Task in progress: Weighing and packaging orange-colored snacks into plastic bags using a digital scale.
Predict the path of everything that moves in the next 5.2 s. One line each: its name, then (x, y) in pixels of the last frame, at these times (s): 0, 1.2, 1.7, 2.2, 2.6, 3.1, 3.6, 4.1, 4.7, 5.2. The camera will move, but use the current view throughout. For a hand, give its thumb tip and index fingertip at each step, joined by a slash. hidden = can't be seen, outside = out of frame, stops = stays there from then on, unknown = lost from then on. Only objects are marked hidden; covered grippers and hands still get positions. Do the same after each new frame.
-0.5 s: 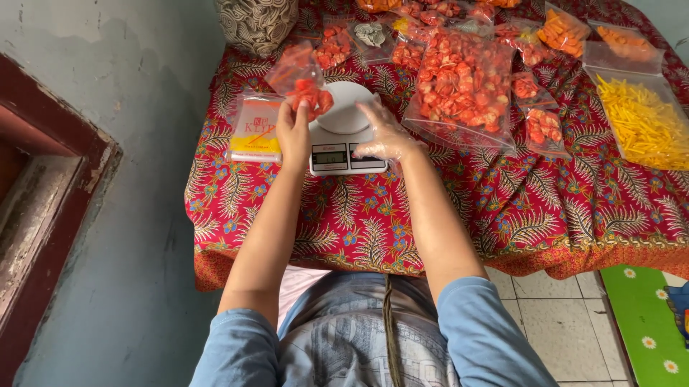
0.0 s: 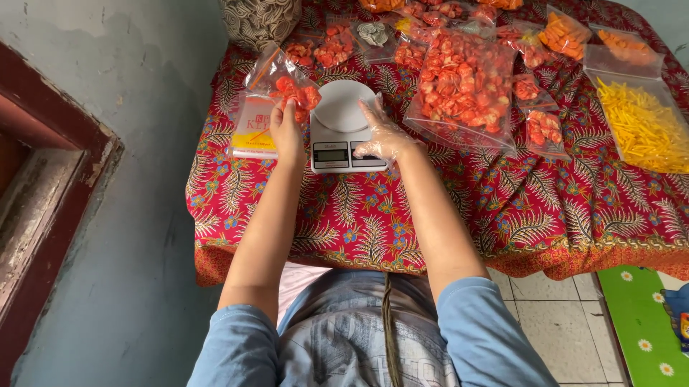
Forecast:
small clear zip bag of red-orange snacks: (285, 85) (285, 86) (288, 87) (289, 87) (321, 91) (373, 78) (387, 68) (385, 68) (385, 69) (381, 76)
left hand: (291, 101)/(292, 103) (293, 103)/(294, 108) (295, 102)/(296, 105) (295, 103)/(297, 106) (325, 108)/(319, 98) (317, 106)/(302, 105) (317, 118)/(311, 106) (324, 121)/(318, 108) (322, 119)/(320, 116) (319, 124)/(311, 121)
right hand: (354, 155)/(361, 103) (354, 156)/(362, 103) (355, 155)/(361, 107) (354, 154)/(361, 106) (340, 122)/(356, 95) (373, 96)/(385, 91) (382, 82)/(384, 72) (380, 83)/(381, 73) (380, 86)/(382, 76) (382, 89)/(383, 82)

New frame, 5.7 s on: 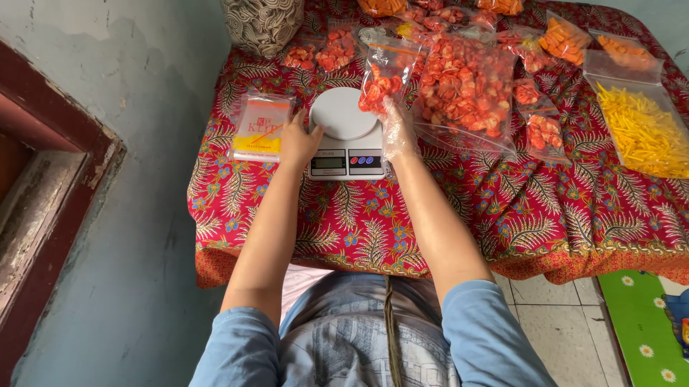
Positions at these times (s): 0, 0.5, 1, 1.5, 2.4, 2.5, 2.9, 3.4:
left hand: (321, 126)/(304, 110) (356, 163)/(326, 107) (354, 164)/(328, 104) (334, 118)/(308, 100) (355, 165)/(325, 109) (354, 164)/(324, 108) (354, 164)/(319, 106) (333, 139)/(295, 106)
right hand: (385, 89)/(387, 84) (384, 94)/(384, 89) (385, 92)/(386, 87) (384, 95)/(385, 87) (380, 98)/(380, 90) stops

